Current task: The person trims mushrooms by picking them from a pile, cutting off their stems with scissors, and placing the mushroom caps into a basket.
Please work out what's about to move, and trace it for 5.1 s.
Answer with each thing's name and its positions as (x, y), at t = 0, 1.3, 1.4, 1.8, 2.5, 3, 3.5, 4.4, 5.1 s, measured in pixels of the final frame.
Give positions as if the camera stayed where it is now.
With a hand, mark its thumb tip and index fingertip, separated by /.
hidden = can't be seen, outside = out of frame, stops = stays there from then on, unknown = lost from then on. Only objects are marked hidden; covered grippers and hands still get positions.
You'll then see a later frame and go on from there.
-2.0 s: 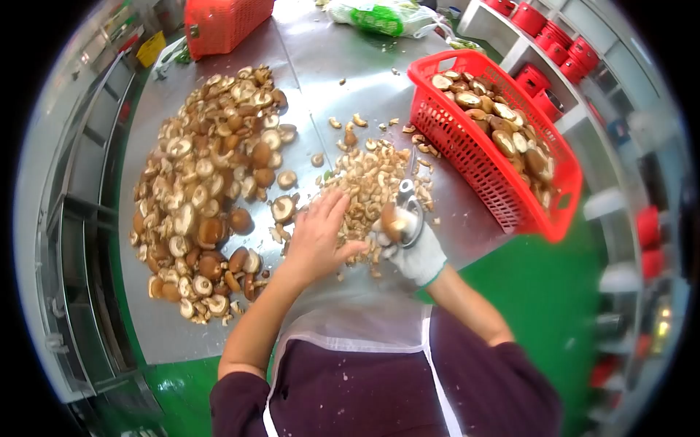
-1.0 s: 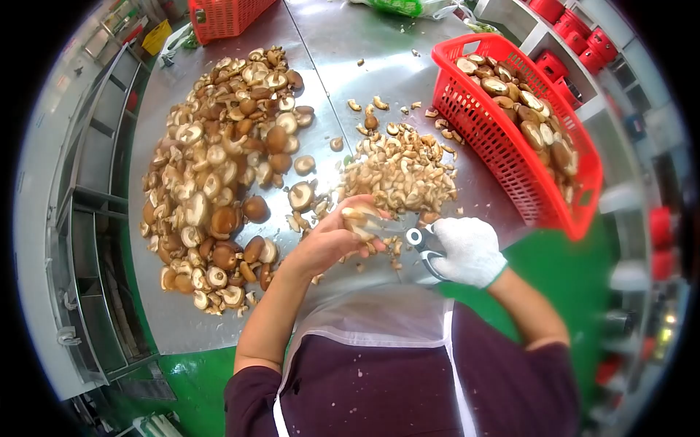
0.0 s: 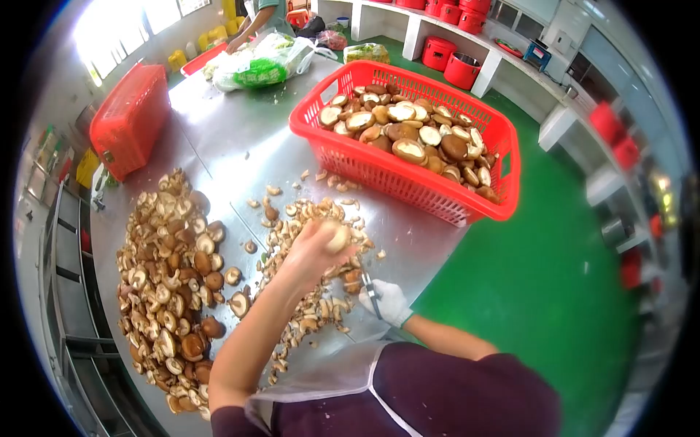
scissors: (370, 290) (384, 297) (386, 293) (392, 285) (370, 289) (368, 295) (299, 309) (316, 317) (337, 308)
brown mushroom: hidden hidden hidden hidden hidden (193, 291) (246, 311) (281, 325) (259, 326)
left hand: (331, 228)/(332, 221) (454, 152)/(446, 127) (468, 166)/(466, 139) (387, 196)/(388, 173) (187, 314)/(160, 310) (201, 298)/(192, 285) (248, 317)/(248, 301) (292, 335)/(257, 301) (227, 308)/(223, 302)
right hand: (360, 295)/(369, 294) (374, 297)/(376, 303) (378, 290)/(380, 296) (379, 292)/(380, 292) (363, 292)/(363, 290) (359, 295)/(361, 293) (310, 316)/(311, 304) (333, 321)/(345, 309) (338, 322)/(352, 314)

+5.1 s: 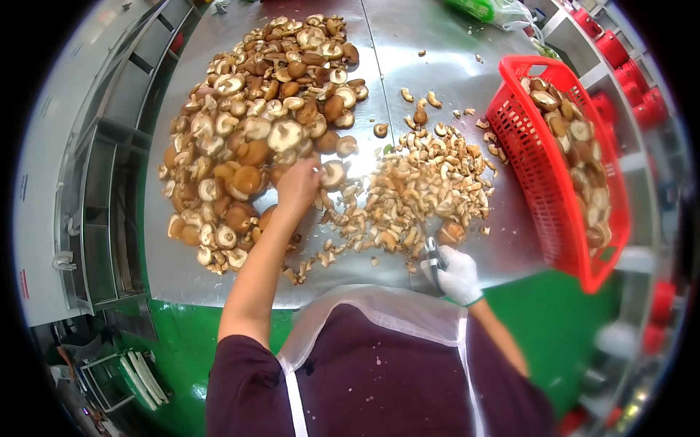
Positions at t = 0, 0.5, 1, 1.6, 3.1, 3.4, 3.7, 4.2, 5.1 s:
scissors: (431, 249) (408, 239) (408, 224) (464, 224) (466, 258) (466, 256) (467, 255) (421, 212) (414, 227)
brown mushroom: (342, 210) (322, 201) (359, 243) (335, 215) hidden hidden hidden hidden hidden
brown mushroom with pale underside: (331, 173) (339, 178) (370, 199) (353, 184) hidden hidden hidden hidden hidden
brown mushroom with long stem: hidden hidden hidden hidden hidden hidden hidden (324, 156) (359, 186)
left hand: (318, 171)/(318, 162) (331, 184)/(326, 176) (370, 213)/(373, 189) (346, 195)/(364, 192) (295, 145)/(289, 162) (335, 113)/(334, 102) (335, 108)/(337, 96) (309, 159)/(333, 153) (360, 198)/(361, 172)
right hand: (423, 263)/(438, 265) (409, 254)/(423, 251) (419, 242)/(432, 234) (447, 232)/(448, 235) (451, 261)/(453, 260) (450, 260)/(452, 259) (451, 259)/(452, 259) (413, 222)/(421, 216) (424, 245)/(433, 233)

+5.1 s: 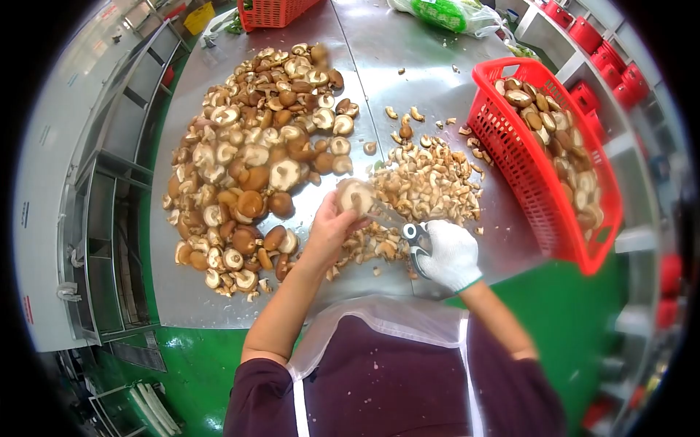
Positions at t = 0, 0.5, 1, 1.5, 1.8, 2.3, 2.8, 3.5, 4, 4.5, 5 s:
scissors: (408, 231) (403, 233) (446, 252) (454, 255) (453, 258) (415, 227) (407, 227) (420, 251) (448, 255) (445, 254) (406, 230)
brown mushroom with long stem: (354, 198) (370, 213) (413, 176) hidden hidden hidden hidden hidden hidden hidden hidden
small mushroom with pale underside: hidden hidden hidden hidden hidden (353, 179) (376, 198) (361, 201) hidden hidden hidden
large mushroom with white underside: (284, 175) (284, 175) (284, 175) (284, 175) (284, 175) (284, 175) (284, 175) (284, 175) (284, 175) (287, 176) (354, 195)
left hand: (355, 209)/(355, 185) (365, 225)/(374, 204) (411, 170)/(415, 161) (365, 111)/(372, 107) (321, 130)/(325, 123) (339, 169)/(350, 162) (365, 200)/(369, 182) (348, 195)/(360, 191) (436, 124)/(426, 105) (285, 178)/(281, 160) (353, 205)/(351, 182)
right hand: (420, 246)/(427, 235) (411, 247)/(424, 248) (433, 262)/(438, 264) (439, 263)/(440, 262) (438, 265)/(440, 263) (417, 241)/(426, 231) (412, 244)/(427, 242) (414, 264)/(425, 263) (434, 261)/(435, 260) (432, 259)/(434, 259) (409, 246)/(420, 234)

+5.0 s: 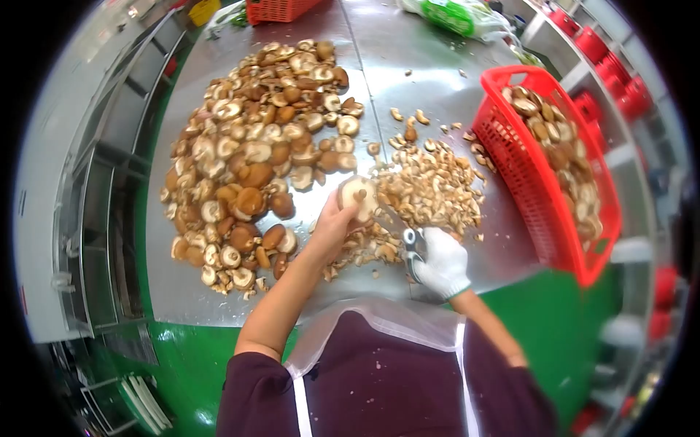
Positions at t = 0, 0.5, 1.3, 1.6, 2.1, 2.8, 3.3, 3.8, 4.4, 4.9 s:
scissors: (408, 235) (404, 238) (454, 262) (453, 266) (451, 268) (419, 258) (417, 240) (417, 231) (444, 246) (457, 269)
large mushroom with white underside: (358, 198) (378, 208) (397, 159) hidden hidden hidden hidden hidden hidden hidden
large tan mushroom: hidden hidden hidden hidden hidden hidden (350, 177) (383, 203) (353, 206) (434, 174)
pale mushroom with stem: (302, 177) (302, 177) (302, 177) (302, 177) (304, 183) (307, 190) (316, 191) (327, 192) stops
left hand: (356, 207)/(354, 184) (374, 226)/(371, 190) (394, 166)/(397, 154) (553, 144)/(535, 94) (311, 165)/(300, 155) (303, 166)/(292, 168) (343, 180)/(347, 172) (381, 215)/(385, 195) (354, 197)/(367, 198) (445, 155)/(452, 159)
right hand: (411, 251)/(422, 240) (409, 252)/(423, 252) (441, 266)/(446, 264) (439, 270)/(443, 268) (438, 270)/(442, 268) (407, 267)/(417, 264) (416, 257)/(427, 247) (427, 246)/(436, 238) (433, 253)/(438, 252) (446, 271)/(454, 271)

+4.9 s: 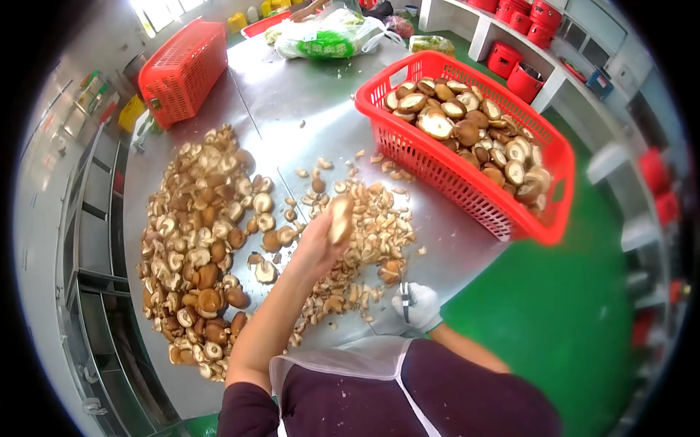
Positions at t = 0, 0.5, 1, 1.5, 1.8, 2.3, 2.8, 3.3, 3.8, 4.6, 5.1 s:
scissors: (405, 293) (411, 294) (408, 295) (373, 298) (334, 287) (335, 294) (338, 301) (388, 300) (389, 295) (342, 269) (345, 278)
large tan mushroom: (340, 220) (432, 124) stops
round mushroom with cream underside: (262, 202) (262, 202) (264, 229) (267, 264) (279, 283) (293, 290) (298, 294) (389, 151) hidden hidden hidden
brown mushroom with white underside: (272, 240) (272, 240) (272, 240) (272, 240) (272, 240) (272, 240) (272, 240) (272, 240) (278, 250) (290, 271) (306, 287)
left hand: (331, 204)/(344, 202) (334, 186)/(337, 180) (255, 199)/(256, 198) (249, 260)/(258, 256) (264, 276)/(277, 260) (267, 263)/(299, 261) (277, 268)/(304, 271) (339, 170)/(322, 156) (273, 248)/(270, 232) (273, 271)/(287, 254) (293, 281)/(313, 275)
right hand: (394, 299)/(402, 296) (398, 300)/(403, 296) (396, 299)/(401, 296) (369, 306)/(379, 300) (348, 297)/(354, 285) (350, 304)/(359, 291) (346, 320)/(359, 311) (377, 312)/(382, 309) (379, 308)/(382, 305) (361, 274)/(359, 260) (368, 274)/(363, 264)

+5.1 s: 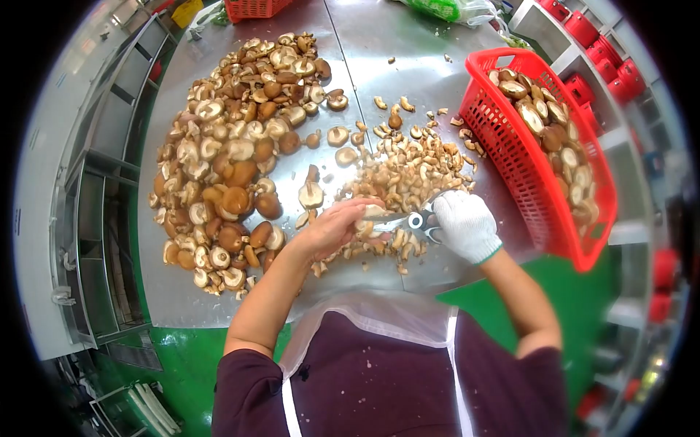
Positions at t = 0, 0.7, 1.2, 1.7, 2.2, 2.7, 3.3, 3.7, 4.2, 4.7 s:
scissors: (413, 221) (430, 210) (404, 191) (413, 189) (422, 196) (439, 190) (388, 232) (440, 185) (429, 198) (434, 202)
brown mushroom with white underside: (370, 215) (362, 217) (389, 223) (394, 220) (392, 217) (407, 212) (407, 211) (406, 210) (401, 218) (398, 212)
left hand: (363, 204)/(383, 205) (366, 219)/(369, 201) (381, 229)/(380, 206) (390, 232)/(390, 217) (377, 219)/(379, 218) (389, 233)/(387, 227) (390, 225)/(393, 229) (391, 208)/(390, 205) (390, 214)/(390, 205) (397, 219)/(399, 205)
right hand: (437, 225)/(439, 212) (418, 224)/(430, 222) (396, 213)/(407, 213) (404, 210)/(414, 213) (403, 210)/(409, 207) (419, 208)/(425, 203) (399, 234)/(407, 219) (420, 206)/(427, 199) (413, 217)/(419, 207) (412, 218)/(420, 206)

